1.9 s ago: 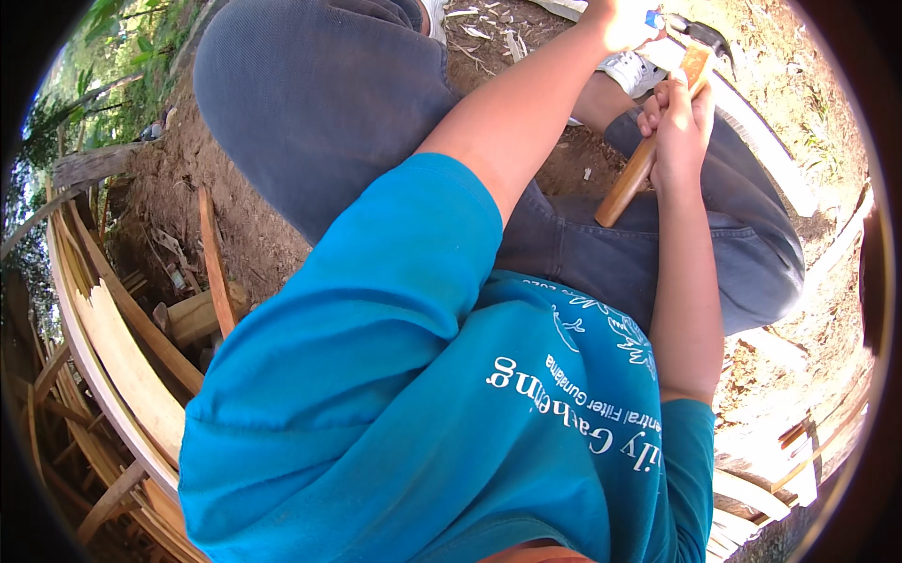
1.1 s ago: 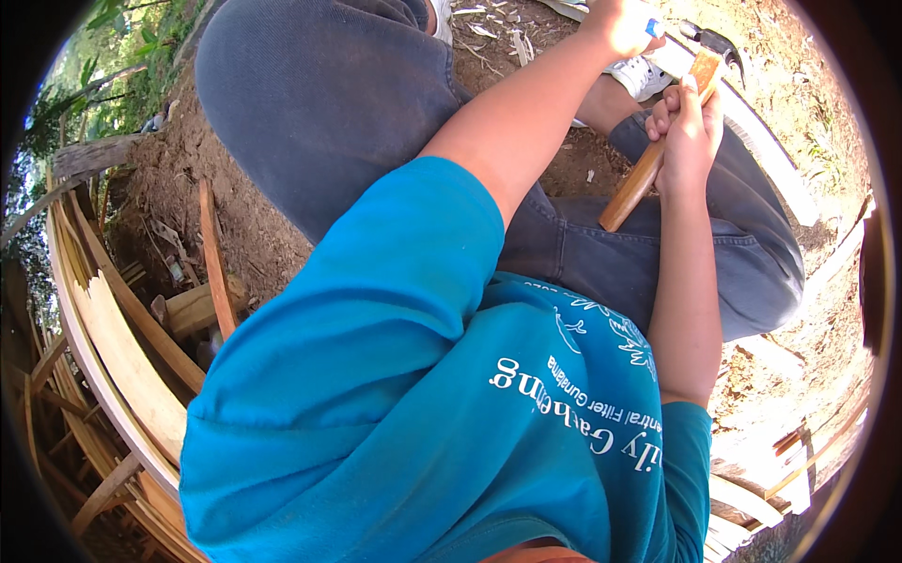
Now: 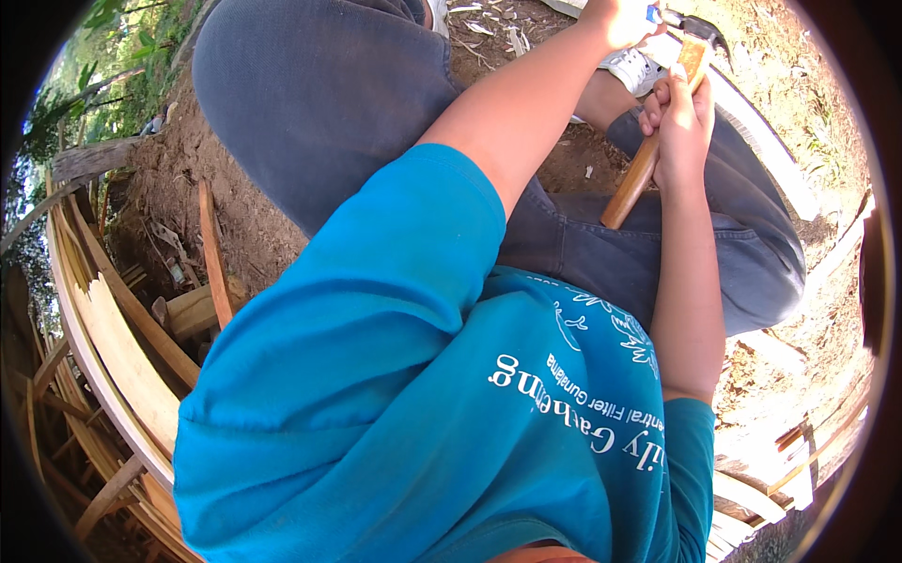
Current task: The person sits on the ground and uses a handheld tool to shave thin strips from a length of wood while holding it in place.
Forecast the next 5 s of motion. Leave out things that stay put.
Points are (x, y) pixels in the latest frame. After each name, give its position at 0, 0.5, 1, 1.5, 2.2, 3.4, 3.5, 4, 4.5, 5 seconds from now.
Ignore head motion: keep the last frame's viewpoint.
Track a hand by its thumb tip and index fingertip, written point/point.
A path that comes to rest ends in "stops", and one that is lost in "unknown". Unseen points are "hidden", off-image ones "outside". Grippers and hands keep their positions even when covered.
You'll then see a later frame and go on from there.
claw hammer with wooden handle: (668, 113) (661, 105) (662, 103) (656, 99) (653, 94) (669, 110) (669, 111) (653, 102) (646, 108) (646, 113)
blue-handled chisel: (643, 13) (636, 9) (633, 6) (626, 5) hidden (633, 15) (634, 15) (627, 13) stops
left hand: (649, 2)/(655, 18) outside/(657, 7) outside/(653, 12) outside/(648, 8) outside (648, 10)/(651, 8) (648, 10)/(651, 8) (645, 8)/(649, 4) (641, 9)/(644, 6) (638, 10)/(638, 10)
right hand: (672, 70)/(674, 75) (668, 64)/(669, 72) (660, 59)/(661, 63) (659, 55)/(660, 61) (655, 49)/(655, 54) (678, 63)/(671, 73) (679, 64)/(671, 74) (653, 60)/(656, 71) (661, 69)/(663, 79) (655, 69)/(656, 78)

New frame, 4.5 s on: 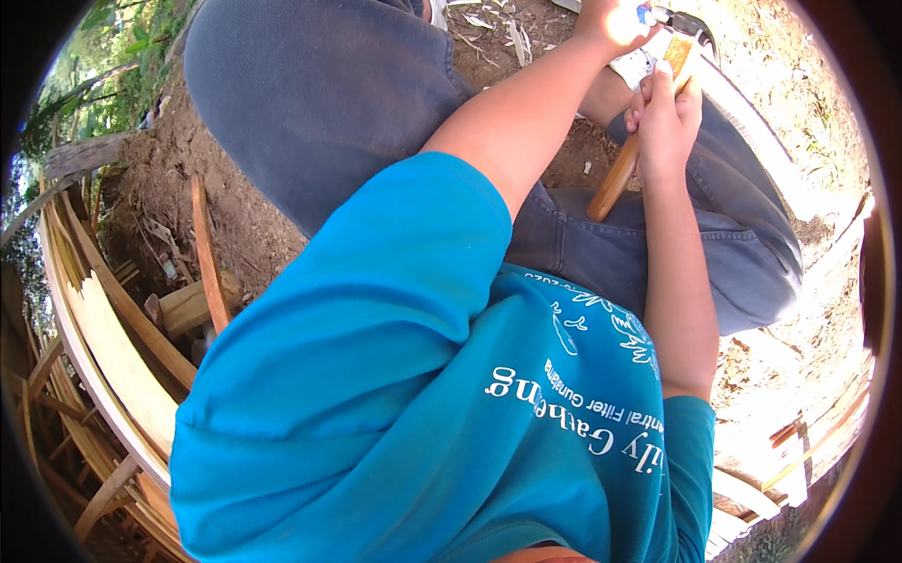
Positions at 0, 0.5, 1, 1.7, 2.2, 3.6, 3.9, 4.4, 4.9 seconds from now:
claw hammer with wooden handle: (650, 108) (649, 114) (644, 110) (655, 111) hidden (647, 100) (637, 92) stops
blue-handled chisel: (636, 13) (631, 12) (630, 12) (637, 19) (635, 14) (617, 5) outside outside (613, 1)
left hand: (648, 10)/(651, 8) (645, 11)/(644, 11) (646, 12)/(642, 10) (653, 19)/(656, 16) (646, 10)/(642, 11) (636, 4)/(633, 4) (633, 2)/(628, 4) (628, 2)/outside (634, 1)/outside

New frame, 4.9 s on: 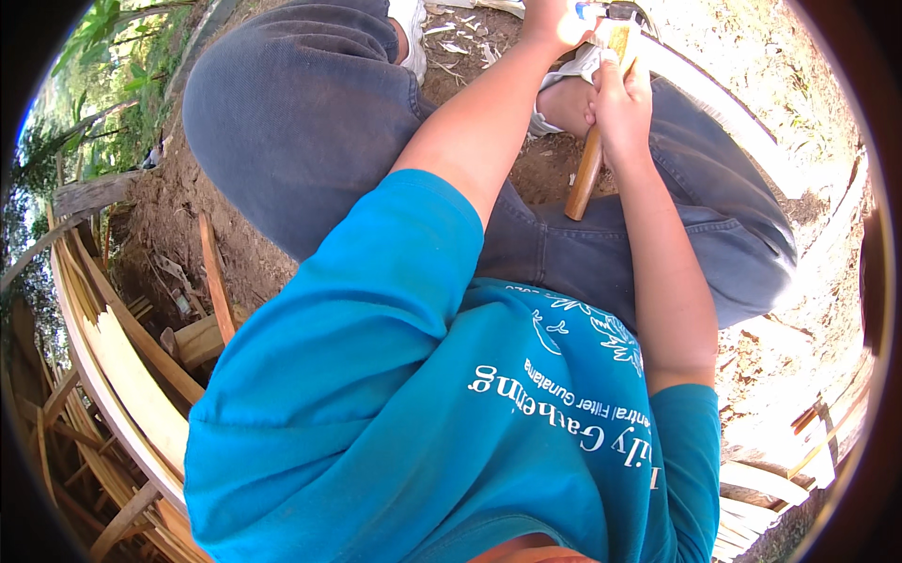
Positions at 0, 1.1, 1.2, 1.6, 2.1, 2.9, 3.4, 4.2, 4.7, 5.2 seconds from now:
claw hammer with wooden handle: (603, 101) (633, 92) (626, 88) (606, 62) (613, 71) (643, 95) (610, 92) (642, 76) (661, 105) (663, 116)
blue-handled chisel: (576, 10) (597, 31) (599, 34) (572, 7) (551, 6) (602, 38) (612, 37) (585, 39) (587, 31) (586, 45)
long pale length of wood: (669, 68) (669, 68) (669, 68) (669, 68) (669, 68) (623, 51) (714, 109) (645, 51) (639, 39) (624, 43)
left hand: (596, 6)/(598, 5) (626, 8)/(628, 7) (621, 0)/(626, 4) (584, 25)/outside (544, 14)/outside (592, 37)/(596, 24) (616, 52)/(622, 23) (595, 42)/(599, 13) (599, 33)/(604, 23) (600, 43)/(605, 36)
right hand: (610, 58)/(611, 64) (621, 37)/(634, 47) (613, 32)/(626, 39) (583, 12)/(597, 15) (596, 27)/(611, 30) (632, 51)/(645, 55) (624, 43)/(620, 41) (648, 35)/(642, 41) (670, 63)/(662, 66) (664, 65)/(660, 72)

